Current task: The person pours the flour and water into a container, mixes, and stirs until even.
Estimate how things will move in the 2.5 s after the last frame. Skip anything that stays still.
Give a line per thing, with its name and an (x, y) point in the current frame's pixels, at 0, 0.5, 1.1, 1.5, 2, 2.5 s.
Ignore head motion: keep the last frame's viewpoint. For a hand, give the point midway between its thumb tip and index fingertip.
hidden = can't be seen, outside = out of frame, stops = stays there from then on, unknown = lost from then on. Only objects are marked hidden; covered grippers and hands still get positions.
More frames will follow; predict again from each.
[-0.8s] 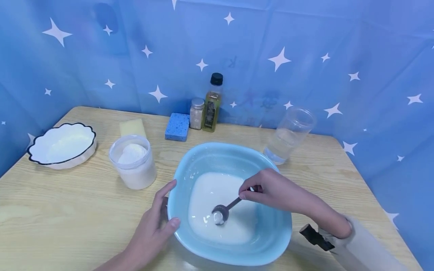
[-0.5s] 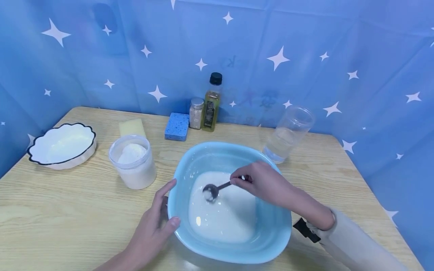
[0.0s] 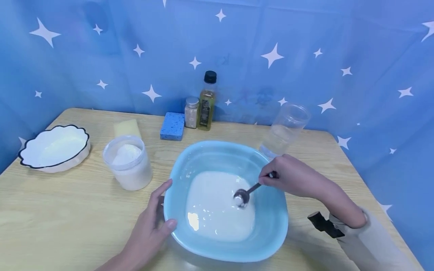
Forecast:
dark metal spoon: (252, 189) (235, 211) (250, 199) (260, 197) (268, 208) hidden
right hand: (264, 185) (249, 213) (273, 205) (288, 207) (297, 217) unknown

